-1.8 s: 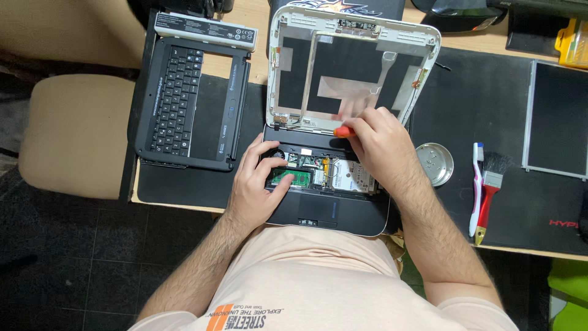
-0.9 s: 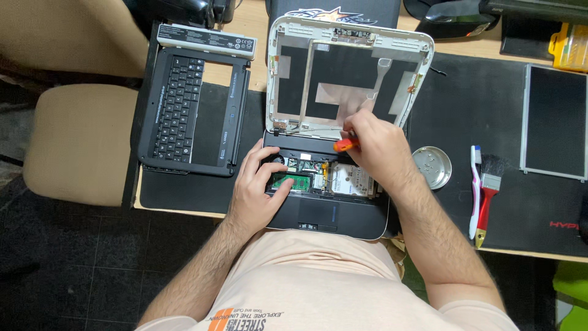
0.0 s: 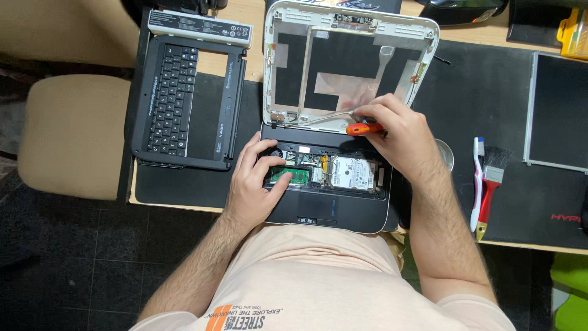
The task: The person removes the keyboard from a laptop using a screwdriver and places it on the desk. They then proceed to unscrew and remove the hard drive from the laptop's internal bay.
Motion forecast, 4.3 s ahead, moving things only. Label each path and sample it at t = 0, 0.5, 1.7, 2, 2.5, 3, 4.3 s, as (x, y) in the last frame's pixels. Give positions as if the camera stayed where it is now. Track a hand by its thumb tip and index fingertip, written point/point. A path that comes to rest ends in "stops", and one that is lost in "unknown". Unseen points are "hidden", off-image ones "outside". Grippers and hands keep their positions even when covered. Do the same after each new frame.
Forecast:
orange-handled screwdriver: (361, 129) (383, 128) (284, 127) (285, 130) (275, 136) (280, 131) (284, 132)
left hand: (290, 172)/(284, 162) (282, 169)/(277, 153) (268, 154)/(264, 136) (270, 155)/(270, 136) (270, 155)/(271, 140) (273, 154)/(272, 140) (275, 155)/(270, 139)
right hand: (365, 131)/(357, 114) (366, 130)/(366, 121) (279, 136)/(272, 112) (280, 136)/(274, 117) (269, 144)/(261, 119) (285, 130)/(275, 113) (283, 128)/(280, 118)

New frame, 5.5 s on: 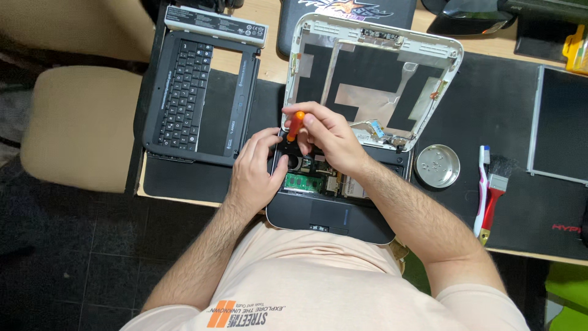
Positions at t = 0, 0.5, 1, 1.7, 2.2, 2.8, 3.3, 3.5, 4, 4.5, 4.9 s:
orange-handled screwdriver: (295, 127) (296, 130) (296, 125) (472, 164) (459, 164) (340, 151) (339, 153) (338, 155) (336, 157) (340, 151) (336, 155)
right hand: (307, 116)/(288, 111) (298, 130)/(292, 110) (305, 117)/(286, 103) (448, 159)/(452, 159) (435, 158)/(439, 159) (332, 156)/(333, 137) (330, 158)/(330, 141) (329, 157)/(330, 145) (326, 158)/(325, 142) (333, 157)/(338, 144) (338, 154)/(330, 148)

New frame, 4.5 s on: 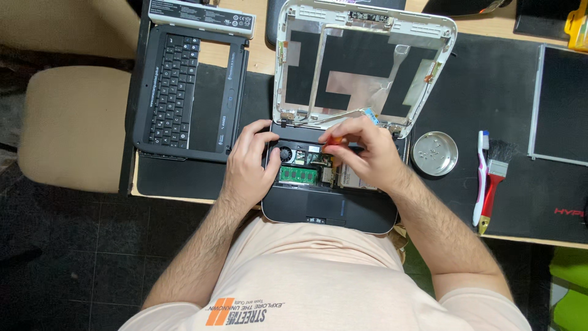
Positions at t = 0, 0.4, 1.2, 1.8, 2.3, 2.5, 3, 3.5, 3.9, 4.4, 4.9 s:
orange-handled screwdriver: (334, 142) (331, 146) (332, 143) (339, 140) (331, 141) (337, 141) (333, 136) (336, 144) (333, 140) (335, 137) (386, 137)
right hand: (328, 148)/(332, 135) (333, 145)/(324, 139) (335, 137)/(332, 132) (334, 144)/(334, 130) (340, 136)/(321, 124) (332, 147)/(326, 132) (343, 132)/(322, 118) (325, 161)/(330, 134) (324, 150)/(324, 131) (329, 144)/(329, 126) (384, 140)/(389, 118)

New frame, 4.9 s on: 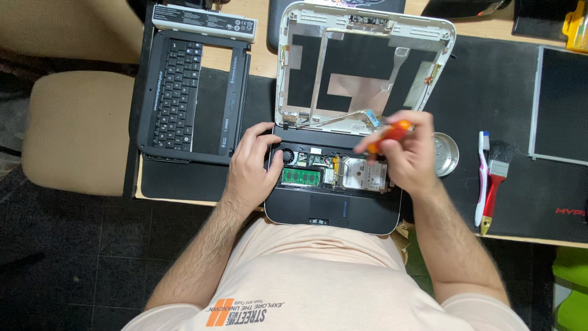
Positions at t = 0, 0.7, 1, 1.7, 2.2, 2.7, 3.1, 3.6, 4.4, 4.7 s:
orange-handled screwdriver: (386, 138) (484, 162) (483, 158) (431, 142) (404, 144) (398, 145) (415, 143) (416, 146) (413, 151) (409, 155)
left hand: (278, 150)/(279, 140) (277, 151)/(277, 140) (278, 151)/(277, 140) (278, 150)/(280, 139) (337, 194)/(332, 156) (331, 199)/(327, 150) (327, 197)/(325, 152) (330, 189)/(327, 152) (328, 185)/(327, 153) (327, 185)/(326, 154)
right hand: (384, 141)/(389, 120) (452, 154)/(460, 155) (459, 149)/(463, 151) (409, 142)/(447, 122) (383, 147)/(418, 123) (380, 149)/(415, 124) (402, 148)/(435, 120) (402, 147)/(426, 128) (398, 147)/(413, 136) (405, 152)/(409, 141)

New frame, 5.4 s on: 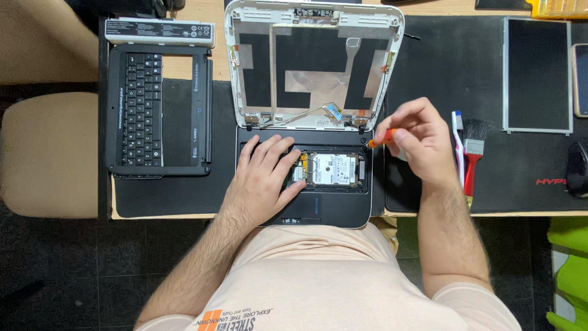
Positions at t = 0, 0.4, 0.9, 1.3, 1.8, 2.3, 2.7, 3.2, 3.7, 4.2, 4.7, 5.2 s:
right hand: (393, 130)/(392, 120) (386, 140)/(393, 129) (388, 130)/(383, 131) (397, 124)/(379, 118) (387, 139)/(388, 120) (394, 128)/(386, 125) (383, 134)/(384, 125) (391, 129)/(384, 131) (384, 130)/(381, 121) (379, 134)/(385, 135) (375, 140)/(381, 131) (377, 138)/(378, 129)

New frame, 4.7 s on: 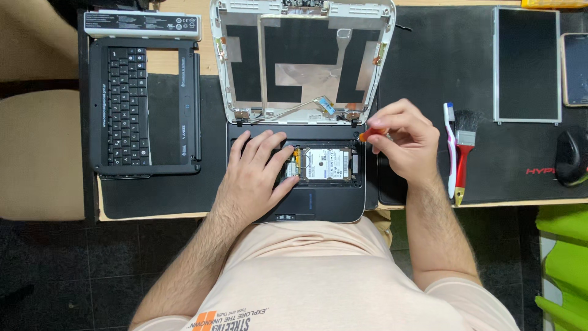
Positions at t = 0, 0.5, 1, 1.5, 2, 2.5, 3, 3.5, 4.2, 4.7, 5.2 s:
orange-handled screwdriver: (372, 133) (369, 131) (378, 126) (443, 118) (443, 119) (322, 125) (313, 130) (311, 132) (310, 138) (307, 133) (313, 136)
right hand: (368, 134)/(373, 124) (370, 131)/(371, 122) (369, 128)/(386, 110) (441, 121)/(453, 110) (445, 120)/(450, 112) (309, 133)/(314, 116) (302, 137)/(307, 122) (303, 139)/(303, 117) (309, 142)/(302, 134) (317, 127)/(302, 123) (310, 139)/(309, 125)

